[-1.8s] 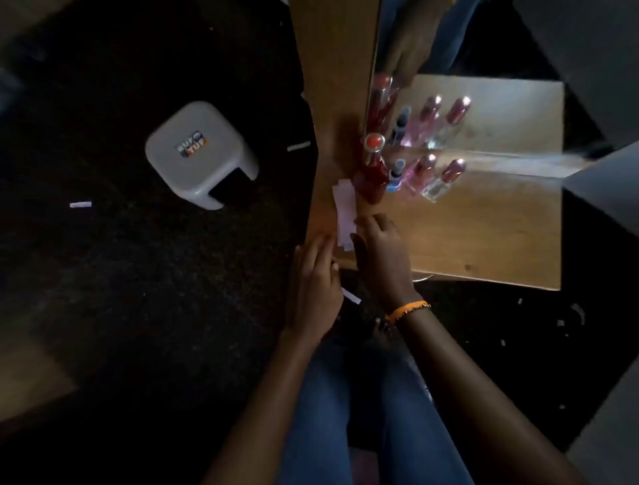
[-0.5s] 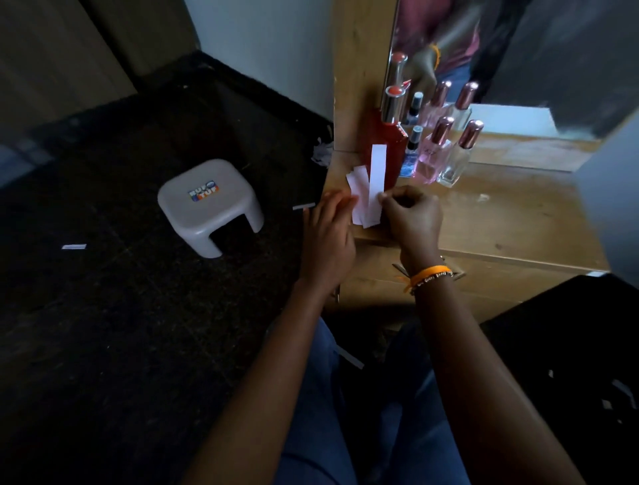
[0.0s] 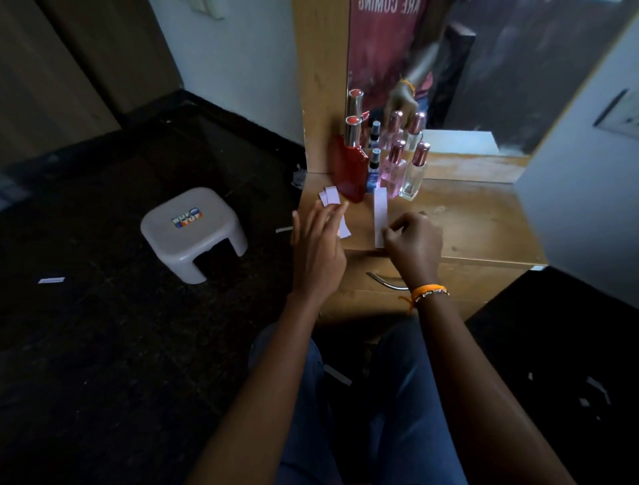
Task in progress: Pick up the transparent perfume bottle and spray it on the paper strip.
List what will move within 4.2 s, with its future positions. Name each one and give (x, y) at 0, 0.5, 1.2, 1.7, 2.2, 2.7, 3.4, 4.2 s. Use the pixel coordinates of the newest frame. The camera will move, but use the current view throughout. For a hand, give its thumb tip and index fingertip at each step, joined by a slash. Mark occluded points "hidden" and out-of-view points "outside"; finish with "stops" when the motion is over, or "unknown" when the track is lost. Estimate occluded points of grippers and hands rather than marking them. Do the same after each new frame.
transparent perfume bottle: (414, 177) (414, 174) (386, 227) (377, 227) (405, 229) (418, 223) (416, 230) (427, 245)
white paper strip: (380, 216) (388, 226) (388, 226) (388, 226) (388, 226) (388, 226) (392, 222) (397, 234)
rose-gold perfume cap: (421, 154) (421, 153) (394, 203) (431, 222) hidden hidden hidden hidden
left hand: (331, 233)/(342, 200) (379, 240)/(384, 216) (397, 220)/(396, 200) (384, 217)/(377, 202) (379, 203)/(385, 187) (380, 220)/(378, 198) (386, 227)/(384, 198) (384, 243)/(393, 237)
right hand: (386, 228)/(389, 232) (411, 187)/(418, 172) (392, 205)/(396, 184) (421, 229)/(420, 209) (393, 236)/(411, 191) (406, 234)/(430, 180) (403, 244)/(416, 200) (406, 236)/(415, 238)

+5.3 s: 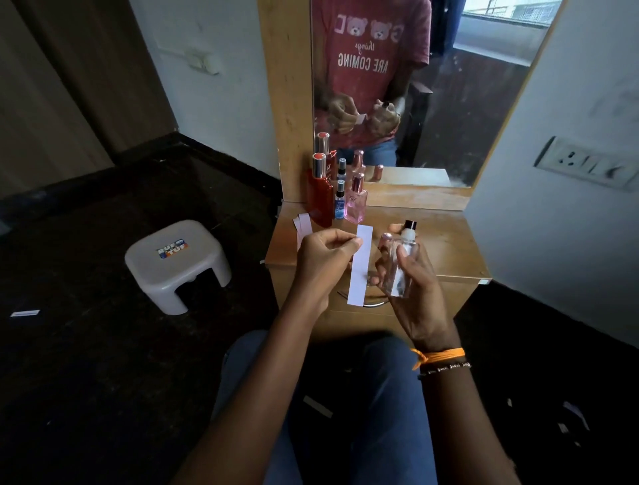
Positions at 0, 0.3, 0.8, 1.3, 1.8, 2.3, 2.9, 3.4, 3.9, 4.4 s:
transparent perfume bottle: (401, 265) (403, 268) (373, 249) (377, 248) (388, 254) (396, 255) (394, 260) (373, 243) (365, 249) (365, 213)
white paper strip: (360, 265) (368, 261) (344, 249) (344, 244) (356, 229) (349, 235) stops
rose-gold perfume cap: (384, 241) (384, 241) (384, 241) (384, 241) (384, 241) (384, 241) (392, 242) (377, 220) (370, 221) (373, 192)
left hand: (359, 238)/(362, 238) (363, 235)/(368, 237) (356, 237)/(355, 233) (355, 242)/(353, 236) (353, 232)/(355, 231) (370, 228)/(370, 224) (393, 238)/(392, 241) (376, 256)/(377, 242) (366, 253)/(366, 234) (351, 259)/(356, 239)
right hand: (393, 245)/(387, 225) (406, 248)/(397, 231) (360, 258)/(362, 221) (364, 255)/(367, 225) (373, 259)/(379, 232) (377, 259)/(389, 234) (376, 266)/(391, 221) (381, 226)/(374, 206) (372, 234)/(378, 213) (368, 222)/(368, 205)

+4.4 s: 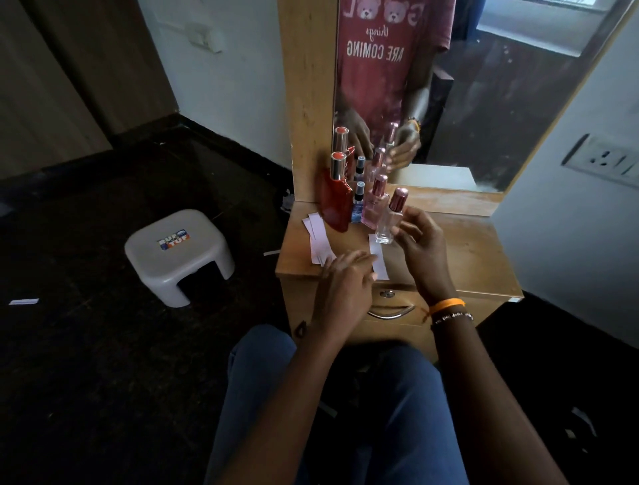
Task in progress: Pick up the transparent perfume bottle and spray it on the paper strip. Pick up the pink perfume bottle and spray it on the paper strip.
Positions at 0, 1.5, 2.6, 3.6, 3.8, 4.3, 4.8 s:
pink perfume bottle: (373, 208) (373, 208) (373, 208) (372, 204) (373, 203) (419, 195) (391, 258)
white paper strip: hidden (315, 233) (398, 265) (410, 258) stops
rose-gold perfume cap: (398, 199) (386, 204) stops
rose-gold perfume cap: (379, 186) (379, 186) (379, 186) hidden hidden (428, 170) (413, 229)
left hand: (371, 272)/(376, 248) (301, 276)/(312, 241) (393, 271)/(372, 238) (359, 232)/(361, 219) (357, 232)/(361, 221) (362, 233)/(367, 218) (409, 264)/(393, 231)
right hand: (390, 230)/(392, 213) (323, 239)/(329, 234) (391, 261)/(404, 253) (376, 190)/(374, 180) (378, 193)/(376, 183) (435, 173)/(421, 170) (399, 242)/(408, 233)

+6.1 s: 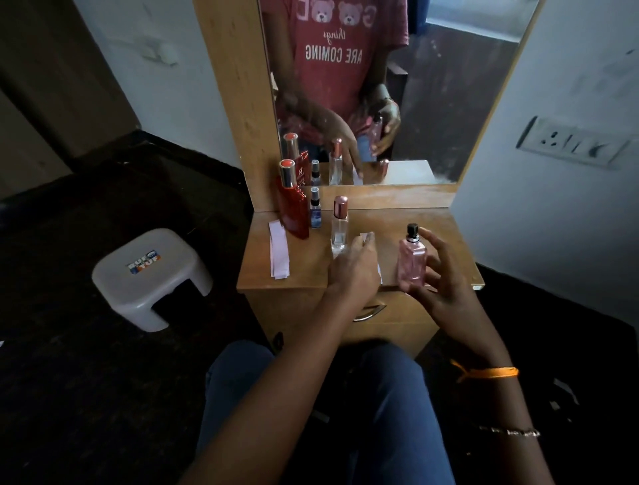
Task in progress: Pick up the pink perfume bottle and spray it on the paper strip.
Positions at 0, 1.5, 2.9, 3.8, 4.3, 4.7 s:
pink perfume bottle: (411, 262) (397, 277) (376, 276) (404, 268) (410, 263) (389, 267)
white paper strip: (373, 260) (363, 285) (355, 294) (367, 265) (368, 257) (359, 261)
left hand: (368, 259)/(370, 226) (365, 272)/(351, 251) (355, 275)/(352, 263) (372, 265)/(365, 252) (366, 254)/(365, 225) (392, 276)/(387, 260)
right hand: (397, 284)/(415, 228) (382, 262)/(391, 220) (368, 283)/(366, 245) (390, 273)/(395, 235) (391, 259)/(402, 234) (412, 250)/(405, 219)

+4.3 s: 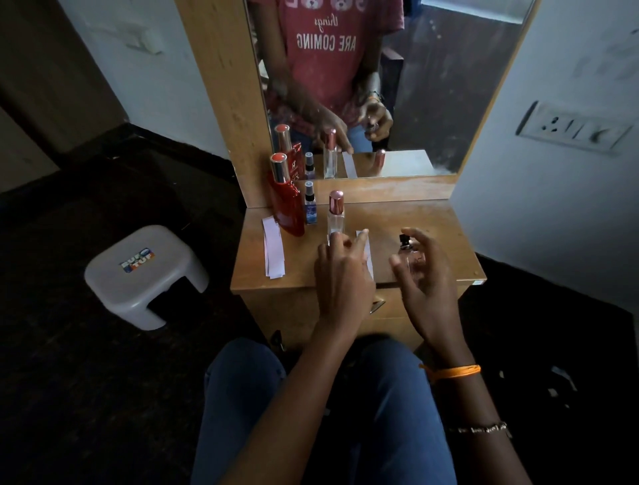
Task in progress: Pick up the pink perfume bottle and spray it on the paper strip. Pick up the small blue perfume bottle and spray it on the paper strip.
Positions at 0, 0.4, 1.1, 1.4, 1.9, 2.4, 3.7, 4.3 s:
pink perfume bottle: (410, 260) (389, 265) (363, 262) (366, 267) (376, 227) (360, 221) stops
white paper strip: hidden hidden hidden hidden hidden hidden (274, 228) (286, 238)
rose-gold perfume cap: hidden hidden (376, 231) (373, 231) (386, 200) (366, 198) stops
left hand: (364, 251)/(363, 221) (391, 273)/(387, 256) (356, 266)/(359, 244) (360, 269)/(363, 247) (338, 264)/(345, 239) (300, 267)/(319, 251) (264, 276)/(258, 250) (287, 235)/(292, 237)
right hand: (390, 256)/(401, 229) (413, 247)/(404, 214) (373, 233)/(364, 212) (361, 241)/(371, 202) (377, 227)/(374, 206) (374, 224)/(387, 198) (285, 244)/(284, 240) (296, 245)/(300, 243)

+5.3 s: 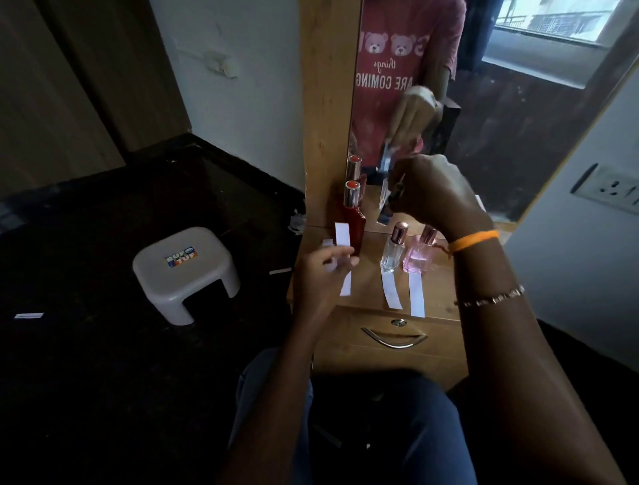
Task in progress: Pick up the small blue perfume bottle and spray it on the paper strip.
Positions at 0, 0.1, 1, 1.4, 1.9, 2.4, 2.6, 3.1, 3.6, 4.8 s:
small blue perfume bottle: (386, 208) (379, 229) (386, 296) (374, 308) (380, 308) (390, 312) (391, 310) (400, 303) (422, 296) (450, 304)
white paper strip: (344, 258) (345, 238) (384, 311) (381, 303) (389, 299) (399, 305) (398, 302) (377, 293) (387, 313) (421, 319)
small clear plastic cap: hidden hidden (393, 268) (443, 266) hidden hidden hidden hidden hidden hidden
left hand: (357, 256)/(354, 248) (377, 253)/(359, 234) (394, 274)/(396, 292) (386, 289)/(391, 303) (389, 281)/(398, 285) (401, 286)/(405, 288) (399, 280)/(403, 284) (376, 281)/(384, 274) (386, 295)/(380, 278) (422, 305)/(414, 282)
right hand: (392, 204)/(391, 188) (383, 224)/(392, 210) (387, 268)/(383, 258) (446, 279)/(433, 262) (428, 297)/(428, 268) (424, 301)/(430, 276) (415, 297)/(416, 276) (404, 299)/(400, 260) (405, 298)/(407, 267) (425, 297)/(442, 283)

